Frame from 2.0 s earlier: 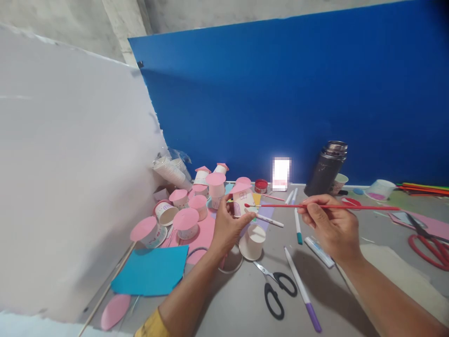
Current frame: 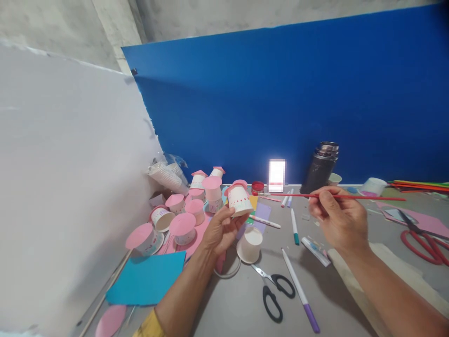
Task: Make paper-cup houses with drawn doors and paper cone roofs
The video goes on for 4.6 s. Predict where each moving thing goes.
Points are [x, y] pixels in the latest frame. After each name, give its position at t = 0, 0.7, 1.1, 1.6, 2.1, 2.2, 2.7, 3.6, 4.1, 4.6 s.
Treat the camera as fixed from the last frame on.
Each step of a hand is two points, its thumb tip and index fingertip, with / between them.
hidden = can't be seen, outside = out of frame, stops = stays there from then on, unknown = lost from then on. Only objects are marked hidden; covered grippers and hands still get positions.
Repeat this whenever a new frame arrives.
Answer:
paper-cup house with pink roof: [239, 198] [239, 195] [231, 198] [245, 211] [256, 223] [257, 223] [277, 207] [238, 193] stops
red paintbrush: [327, 197] [321, 195] [314, 197] [306, 214] [293, 224] [294, 225] [312, 211] [336, 203] [323, 209] [323, 209]
left hand: [237, 207]/[236, 197] [229, 202]/[234, 194] [223, 201]/[234, 194] [243, 211]/[255, 209] [255, 220]/[267, 224] [257, 220]/[269, 225] [254, 213]/[263, 221] [232, 207]/[233, 208] stops
right hand: [319, 191]/[315, 196] [324, 188]/[319, 195] [313, 190]/[310, 197] [288, 203]/[290, 206] [275, 236]/[276, 216] [276, 239]/[275, 216] [286, 217]/[288, 202] [324, 198]/[313, 199] [304, 208]/[297, 206] [304, 208]/[297, 205]

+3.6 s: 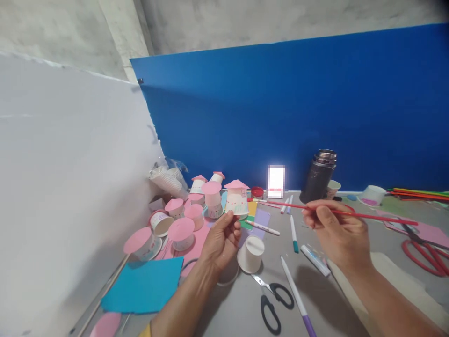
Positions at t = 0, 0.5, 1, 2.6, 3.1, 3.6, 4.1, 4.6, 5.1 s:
red paintbrush: [333, 212] [320, 217] [320, 217] [329, 209] [321, 202] outside [302, 172] [261, 167] [263, 167]
left hand: [231, 213]/[231, 214] [234, 213]/[234, 216] [233, 213]/[233, 216] [228, 211]/[229, 214] [238, 213]/[235, 225] [243, 213]/[237, 216] [238, 209]/[231, 213] [233, 207]/[228, 212] [231, 208]/[226, 213]
right hand: [321, 206]/[310, 206] [302, 215]/[294, 214] [302, 215]/[294, 213] [317, 205]/[308, 206] [330, 191]/[323, 200] [426, 168]/[411, 184] [297, 168]/[297, 171] [255, 167]/[258, 163] [287, 216]/[291, 220]

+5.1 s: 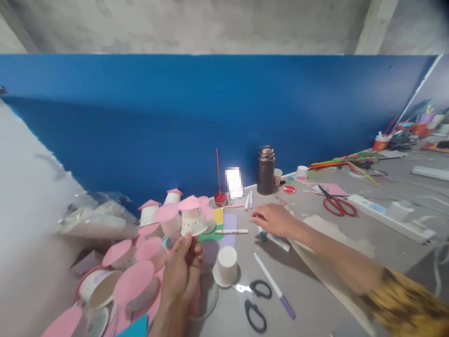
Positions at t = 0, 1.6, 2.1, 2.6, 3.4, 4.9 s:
paper-cup house with pink roof: [193, 216] outside outside outside outside hidden
turquoise paper sheet: [135, 329] [135, 329] [135, 329] outside outside outside
left hand: [194, 233]/[190, 240] outside outside outside outside unknown
right hand: [250, 216]/[254, 219] [294, 302]/[294, 301] unknown

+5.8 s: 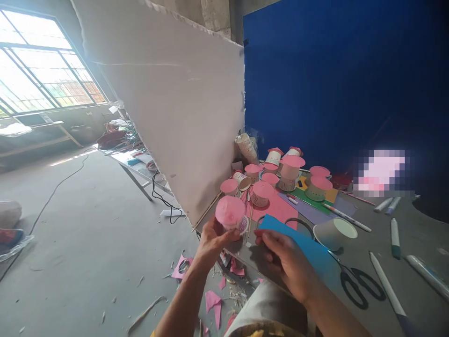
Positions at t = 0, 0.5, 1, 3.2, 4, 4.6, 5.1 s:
paper-cup house with pink roof: [232, 215] [218, 205] [220, 202] stops
turquoise paper sheet: [300, 246] [300, 246] [300, 246] [313, 262] [307, 251] [300, 248] [299, 251]
plain white paper cup: [335, 234] [335, 234] [335, 234] [335, 234] [292, 194] [383, 230] [364, 224]
metal ring: [298, 232] [298, 232] [298, 232] [298, 232] [298, 232] [298, 232] [306, 221]
left hand: [239, 229]/[233, 215] [226, 214]/[216, 212] [217, 227]/[215, 223] [285, 266]/[308, 264] [276, 249]/[302, 247] [310, 249]/[310, 243] [305, 228]/[308, 231]
right hand: [263, 234]/[257, 240] [318, 266]/[313, 264] unknown

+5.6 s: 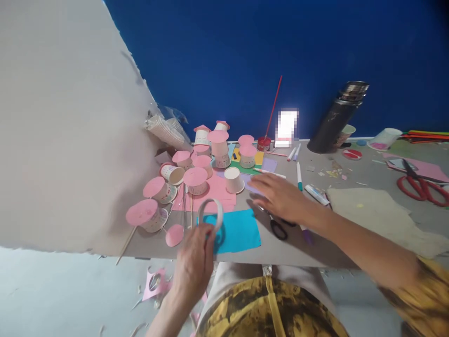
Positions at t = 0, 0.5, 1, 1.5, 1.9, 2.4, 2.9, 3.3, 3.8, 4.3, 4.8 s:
turquoise paper sheet: [232, 231] [232, 231] [281, 219] stops
metal ring: [210, 218] [282, 227] [277, 218] [275, 220] [277, 217] [277, 216] [275, 217] stops
white marker with purple cap: [304, 229] [304, 229] [304, 229] [304, 229] [304, 229] [304, 229] [304, 229] [327, 197] [326, 201] [326, 203] [341, 206]
black-handled scissors: [276, 222] [310, 212] stops
left hand: [210, 232]/[216, 230] [274, 242]/[284, 244] [269, 230]/[275, 223] [264, 228]/[269, 226] [258, 228]/[266, 224] [280, 232]/[280, 213] [276, 227]/[278, 209] [275, 230]/[278, 211] [276, 228]/[274, 232] [277, 228]/[276, 234] [276, 229]/[276, 235]
right hand: [254, 203]/[243, 187] [312, 213]/[301, 205] [303, 231]/[294, 229] [299, 233]/[294, 232] [305, 235]/[298, 232] [366, 220]/[358, 218] [355, 213]/[348, 216] [325, 213]/[324, 207] [326, 212]/[328, 208] [322, 215]/[325, 210] [341, 213]/[326, 198]

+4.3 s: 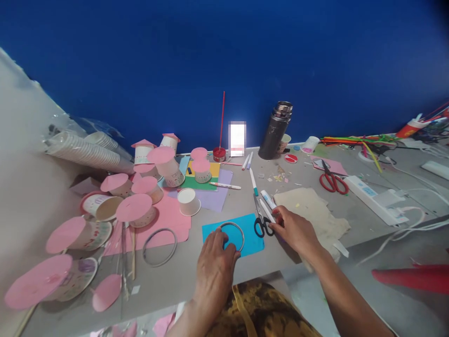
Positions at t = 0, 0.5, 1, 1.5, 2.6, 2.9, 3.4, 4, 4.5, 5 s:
white marker with purple cap: [271, 215] [279, 224] [278, 204] [226, 205] [262, 227] [263, 254] [291, 250] [275, 269] [257, 221] [219, 225]
left hand: [233, 248]/[232, 255] [233, 249]/[233, 255] [235, 250]/[234, 256] [238, 254]/[234, 261] [238, 251]/[235, 261] [238, 249]/[234, 260] [234, 248]/[235, 259] [216, 236]/[233, 224] [270, 282]/[254, 245] [267, 265]/[247, 229]
right hand: [272, 222]/[274, 217] [282, 223]/[271, 208] [275, 205]/[266, 205] [220, 207]/[223, 211] [254, 227]/[253, 229] [256, 251]/[254, 255] [280, 248]/[277, 249] [263, 269]/[262, 267] [243, 224]/[249, 222] [210, 231]/[216, 232]

